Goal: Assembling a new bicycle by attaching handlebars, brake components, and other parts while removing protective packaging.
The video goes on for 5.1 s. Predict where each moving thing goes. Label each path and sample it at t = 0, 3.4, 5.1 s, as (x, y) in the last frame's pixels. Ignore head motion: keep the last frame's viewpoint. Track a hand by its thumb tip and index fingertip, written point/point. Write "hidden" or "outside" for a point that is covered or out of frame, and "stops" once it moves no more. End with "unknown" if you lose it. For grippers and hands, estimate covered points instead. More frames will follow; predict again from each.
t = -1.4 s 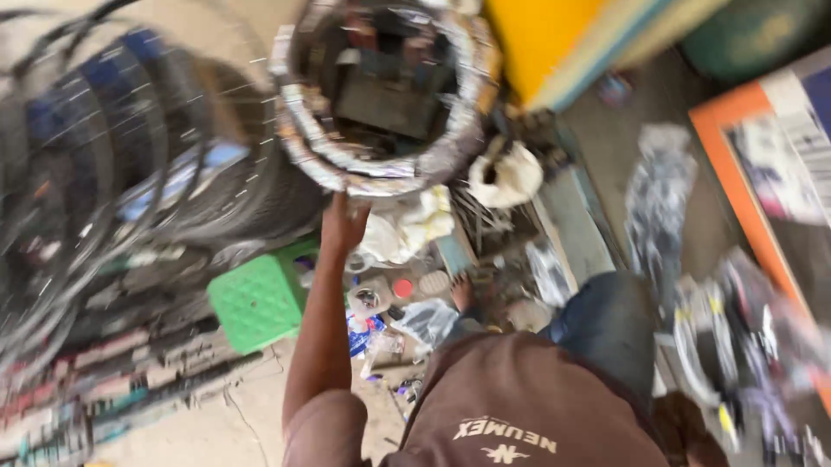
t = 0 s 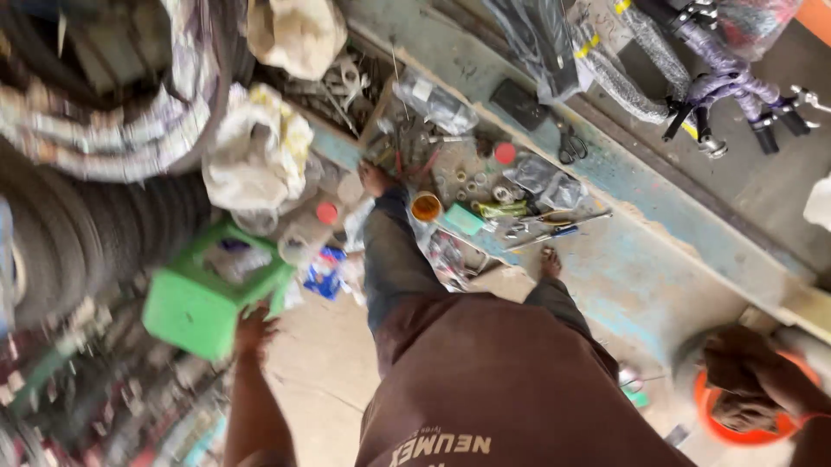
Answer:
brown cloth rag: (740, 383) (597, 199) (597, 199)
dark bicycle part in clear plastic packet: (435, 101) (435, 101) outside
right hand: (698, 323)/(705, 339) (528, 373)/(530, 382) outside

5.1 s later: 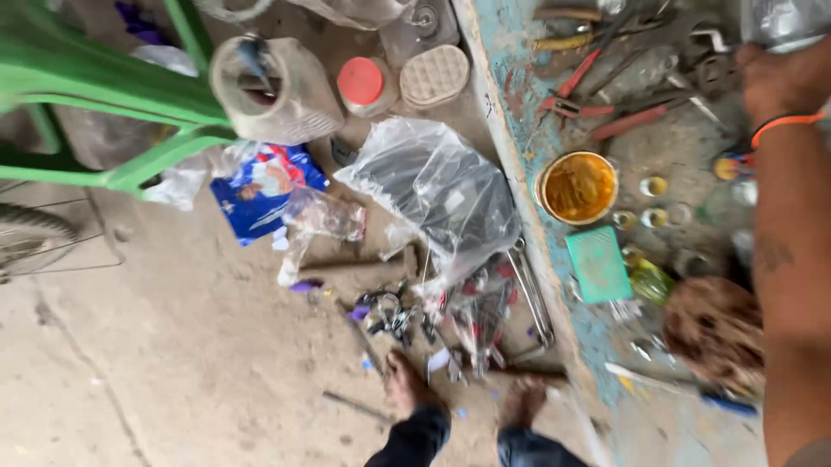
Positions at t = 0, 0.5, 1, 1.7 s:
dark bicycle part in clear plastic packet: (786, 22) (603, 350) outside (452, 424)
left hand: (335, 448)/(328, 441) (282, 299)/(276, 292) (272, 312)/(265, 312) (178, 462)/(175, 460)

